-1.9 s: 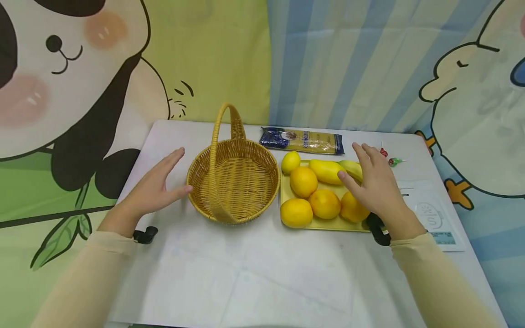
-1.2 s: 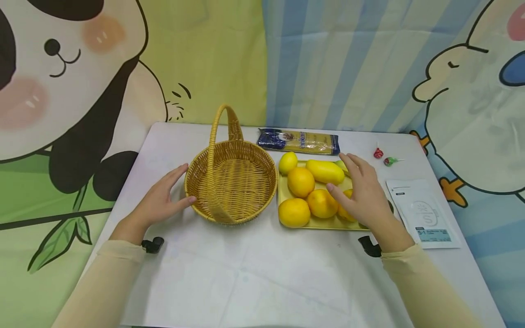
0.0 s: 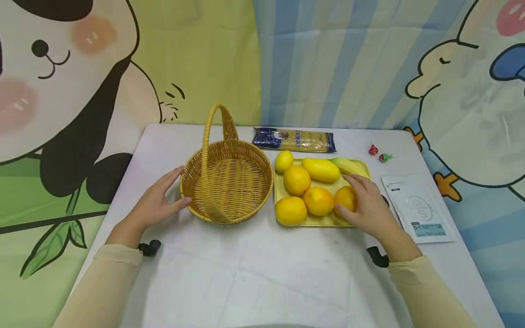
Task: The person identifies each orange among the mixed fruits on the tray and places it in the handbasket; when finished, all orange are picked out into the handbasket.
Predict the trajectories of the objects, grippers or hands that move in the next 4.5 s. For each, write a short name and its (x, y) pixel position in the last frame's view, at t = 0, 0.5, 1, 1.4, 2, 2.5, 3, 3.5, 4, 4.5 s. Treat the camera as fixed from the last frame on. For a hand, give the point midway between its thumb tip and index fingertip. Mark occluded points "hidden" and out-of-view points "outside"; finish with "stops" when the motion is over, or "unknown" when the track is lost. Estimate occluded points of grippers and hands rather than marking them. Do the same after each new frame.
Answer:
orange: (346, 200) (345, 200) (345, 201) (346, 201) (346, 202) (348, 200) (350, 197) (349, 192) (345, 189) (339, 185)

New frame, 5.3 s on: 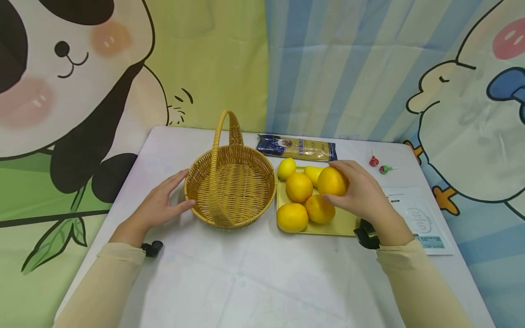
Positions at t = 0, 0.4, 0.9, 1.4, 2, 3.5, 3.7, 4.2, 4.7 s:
orange: (332, 182) (324, 175) (313, 168) (301, 162) (281, 156) (233, 160) (229, 162) (217, 167) (212, 175)
right hand: (325, 180) (317, 173) (305, 167) (293, 160) (272, 155) (225, 160) (221, 163) (212, 168) (205, 175)

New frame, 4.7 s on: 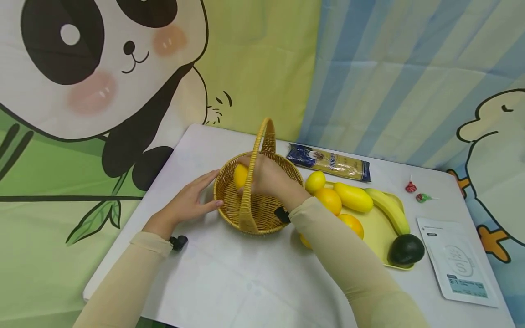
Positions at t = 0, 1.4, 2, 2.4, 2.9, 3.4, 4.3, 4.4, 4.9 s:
orange: (242, 177) (233, 185) (234, 188) stops
right hand: (236, 176) (226, 185) (227, 188) (230, 186) (249, 175) (271, 163) (340, 165) (344, 167) (353, 186)

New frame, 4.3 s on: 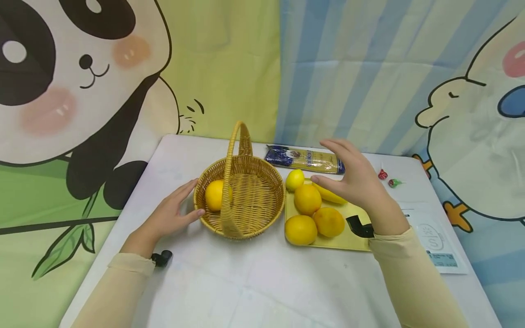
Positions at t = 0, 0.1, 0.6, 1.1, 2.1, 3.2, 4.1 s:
orange: (329, 222) (329, 222) (329, 222) (329, 222) (330, 221) (333, 222) (341, 222)
right hand: (314, 161) (318, 163) (329, 180) (329, 196) (322, 216) (325, 221) (334, 220)

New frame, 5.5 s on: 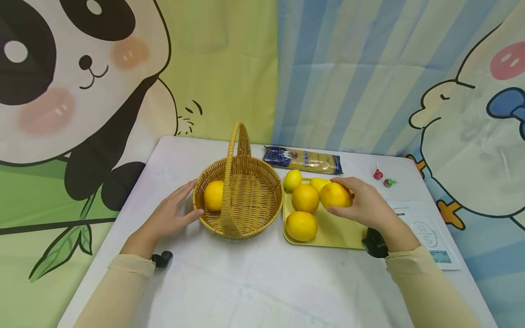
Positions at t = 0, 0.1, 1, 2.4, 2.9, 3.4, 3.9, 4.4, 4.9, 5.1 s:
orange: (335, 197) (334, 195) (317, 180) (267, 161) (247, 161) (237, 164) (233, 170) (232, 176) stops
right hand: (328, 195) (327, 193) (310, 180) (258, 162) (239, 162) (231, 169) (232, 177) (229, 179) stops

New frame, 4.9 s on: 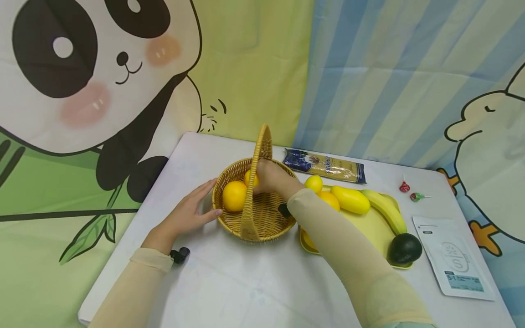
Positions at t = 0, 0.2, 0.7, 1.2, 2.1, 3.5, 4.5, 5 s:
orange: (309, 241) (309, 241) (309, 241) (309, 241) (309, 241) (327, 237) (324, 237) (330, 239)
right hand: (248, 181) (246, 180) (252, 174) (281, 154) (324, 179) (317, 232) (314, 236) (319, 237)

